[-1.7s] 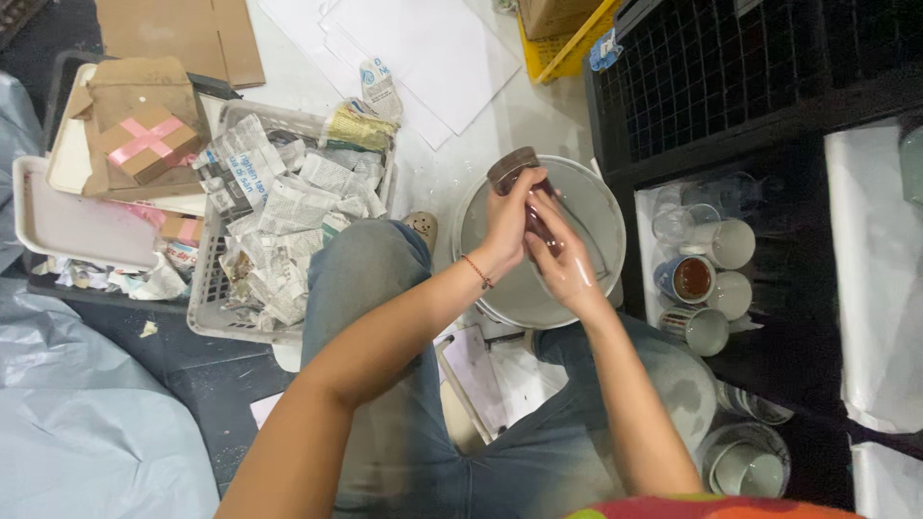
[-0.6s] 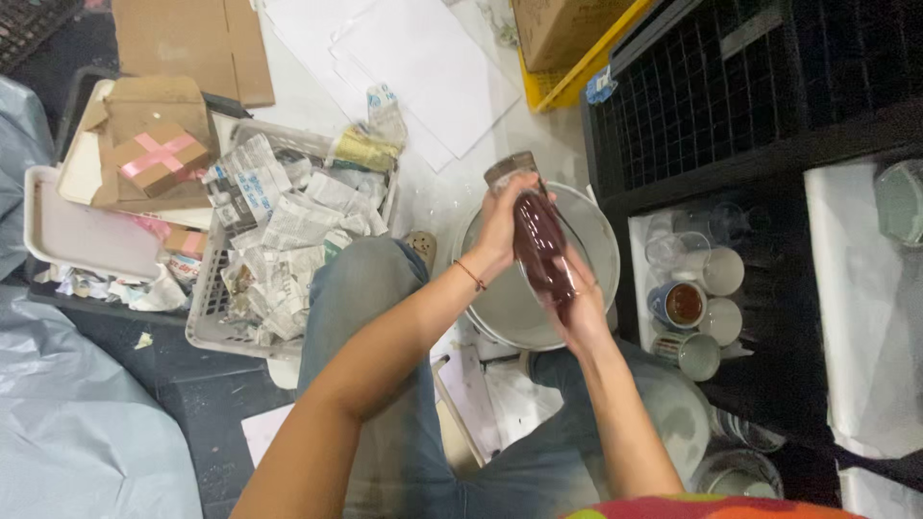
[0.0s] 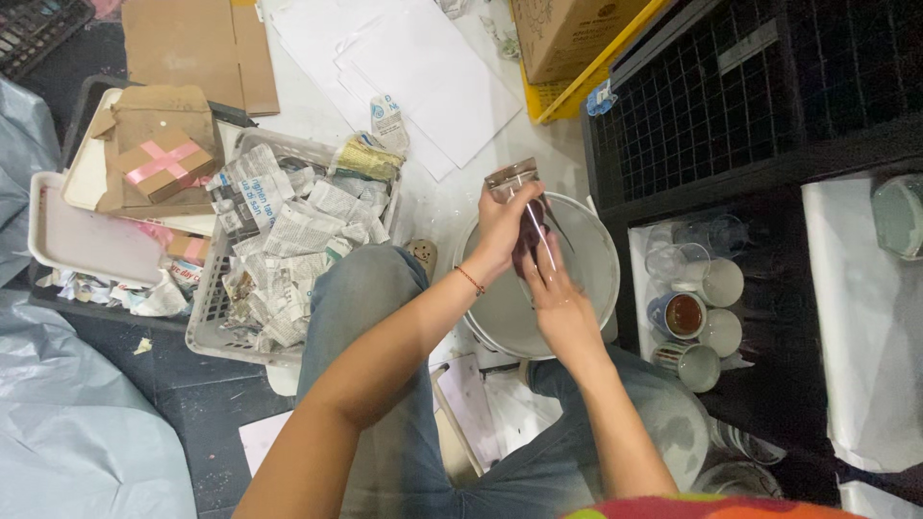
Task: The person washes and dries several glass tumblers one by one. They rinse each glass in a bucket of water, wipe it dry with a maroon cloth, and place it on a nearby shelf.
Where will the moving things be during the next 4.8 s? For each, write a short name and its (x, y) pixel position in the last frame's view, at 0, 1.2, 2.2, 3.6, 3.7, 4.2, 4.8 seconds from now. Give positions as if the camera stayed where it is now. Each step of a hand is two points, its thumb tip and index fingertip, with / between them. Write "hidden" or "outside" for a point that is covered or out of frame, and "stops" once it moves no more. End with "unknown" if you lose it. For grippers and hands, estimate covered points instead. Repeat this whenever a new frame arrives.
maroon cloth: (535, 235) (539, 236) (548, 261) (561, 277) (546, 259) (554, 300) (584, 258)
left hand: (533, 185)/(523, 177) (528, 177)/(553, 187) (537, 176)/(567, 174) (508, 161)/(532, 165) (535, 180)/(561, 184) (506, 171)/(513, 176) (506, 172)/(511, 182)
right hand: (547, 296)/(524, 246) (543, 272)/(554, 230) (548, 321)/(556, 244) (571, 305)/(561, 248) (532, 318)/(553, 247) (580, 318)/(551, 284) (564, 288)/(614, 235)

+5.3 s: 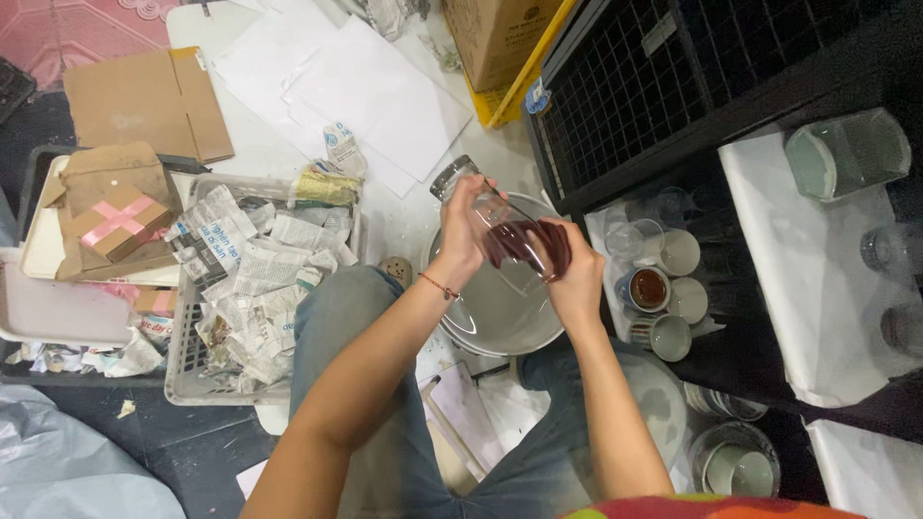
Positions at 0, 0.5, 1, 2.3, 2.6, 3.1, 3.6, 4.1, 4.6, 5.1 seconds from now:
tall clear glass tumbler: (499, 221) (518, 240) (642, 445) outside outside outside outside outside outside outside
maroon cloth: (531, 247) (637, 330) (676, 346) outside outside (866, 493) outside outside outside outside
left hand: (475, 178)/(484, 185) (484, 187)/(505, 198) (650, 368)/(712, 356) outside outside outside (894, 403)/outside (909, 430)/outside outside outside
right hand: (534, 237)/(545, 221) (648, 324)/(674, 314) (650, 374)/(641, 336) outside outside (918, 456)/outside (909, 504)/outside outside outside outside

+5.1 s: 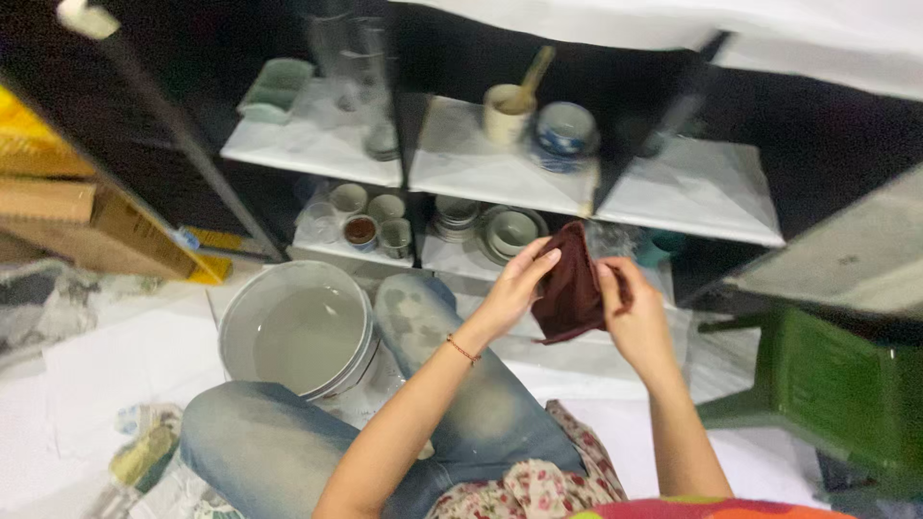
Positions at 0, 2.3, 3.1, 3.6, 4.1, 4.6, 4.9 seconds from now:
maroon cloth: (570, 285) (616, 270) (474, 249) (449, 141) (428, 169) stops
tall clear glass tumbler: hidden (719, 238) (553, 224) (479, 204) (297, 256) (270, 324) (287, 336)
left hand: (553, 258)/(569, 248) (682, 258)/(678, 207) (495, 194)/(472, 172) (458, 161)/(452, 139) (338, 313)/(303, 254) (280, 339)/(239, 312) (273, 341)/(280, 346)
right hand: (603, 274)/(601, 271) (765, 255)/(780, 259) (564, 261)/(587, 251) (495, 232)/(516, 222) (307, 279)/(319, 258) (279, 289)/(287, 288) (298, 305)/(306, 314)

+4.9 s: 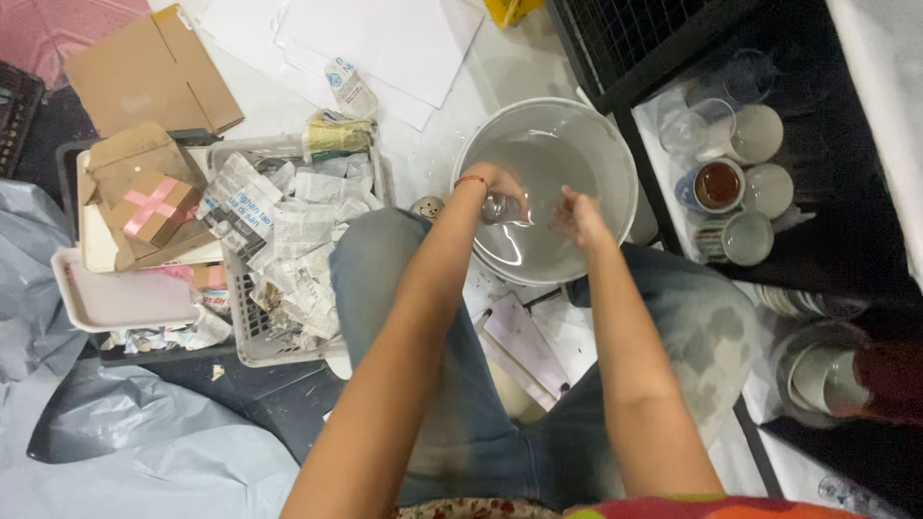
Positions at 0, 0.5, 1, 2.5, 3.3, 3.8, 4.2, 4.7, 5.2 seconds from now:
tall clear glass tumbler: (528, 206) (551, 188) (545, 177) (559, 186) (554, 186) (553, 187) (550, 184) (562, 184) (537, 161)
left hand: (522, 217)/(513, 207) (546, 174)/(509, 158) (545, 139)/(554, 158) (546, 147)/(560, 157) (533, 158)/(547, 163) (540, 151)/(551, 158) (527, 150)/(544, 154) (546, 148)/(545, 154) (553, 145)/(534, 144)
right hand: (564, 184)/(558, 197) (580, 179)/(573, 185) (532, 181)/(531, 169) (542, 178)/(532, 186) (535, 191)/(538, 191) (542, 200)/(545, 194) (556, 173)/(546, 169) (599, 183)/(582, 186) (555, 177)/(563, 174)

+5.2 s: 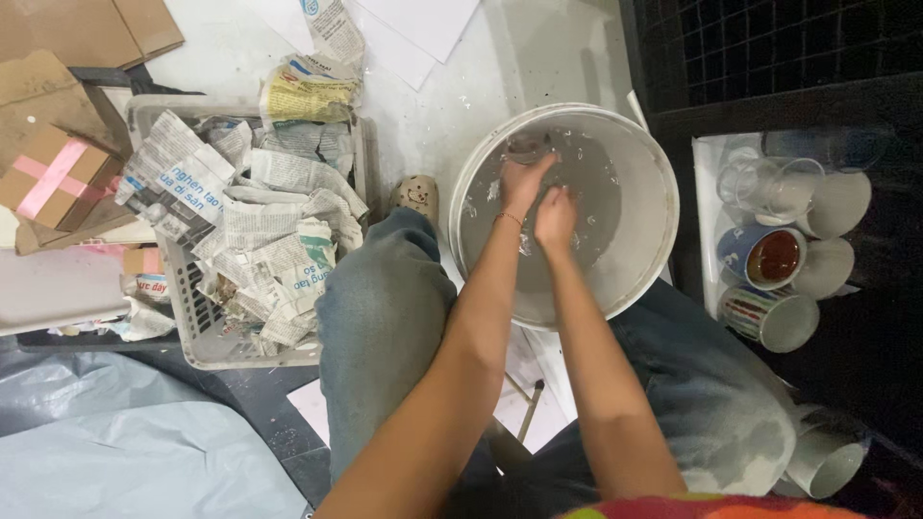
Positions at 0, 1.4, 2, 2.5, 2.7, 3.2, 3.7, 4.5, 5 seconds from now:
maroon cloth: hidden outside outside outside outside outside outside (648, 335) (759, 271)
tall clear glass tumbler: (534, 166) (530, 209) (565, 251) (541, 346) (569, 373) (660, 439) (735, 478) (604, 365) (551, 291)
left hand: (555, 156)/(533, 146) (497, 176)/(490, 180) (497, 212)/(514, 223) (528, 254)/(552, 255) (546, 264)/(576, 265) (647, 363)/(575, 306) (743, 512)/(632, 378) (593, 370)/(574, 279) (564, 283)/(502, 209)
right hand: (551, 186)/(559, 180) (505, 252)/(543, 199) (537, 320)/(612, 278) (547, 444)/(566, 394) (574, 502)/(602, 454) outside outside outside outside

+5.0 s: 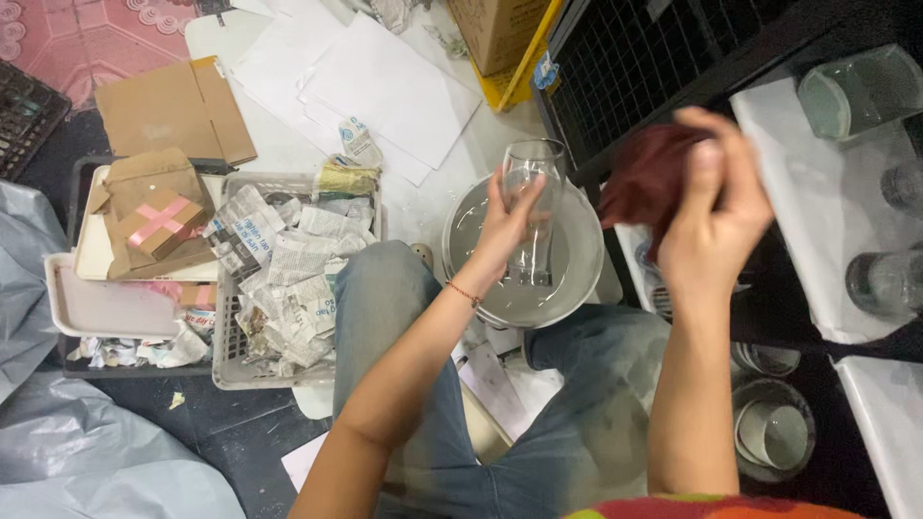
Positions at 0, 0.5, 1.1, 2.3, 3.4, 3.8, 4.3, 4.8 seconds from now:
maroon cloth: (649, 180) (554, 200) (571, 223) (556, 243) (543, 227) (555, 231) (566, 232) (573, 225)
tall clear glass tumbler: (531, 212) (536, 241) (559, 254) (608, 245) (587, 249) (549, 265) (563, 268) (565, 241)
left hand: (537, 186)/(499, 168) (526, 193)/(534, 163) (537, 209)/(564, 191) (521, 237)/(563, 218) (481, 214)/(530, 200) (564, 237)/(555, 197) (585, 259)/(560, 221) (568, 237)/(563, 239)
right hand: (702, 154)/(679, 132) (561, 186)/(605, 142) (547, 252)/(611, 192) (644, 243)/(612, 225) (620, 249)/(598, 233) (542, 282)/(570, 233) (602, 229)/(583, 218) (585, 240)/(595, 213)

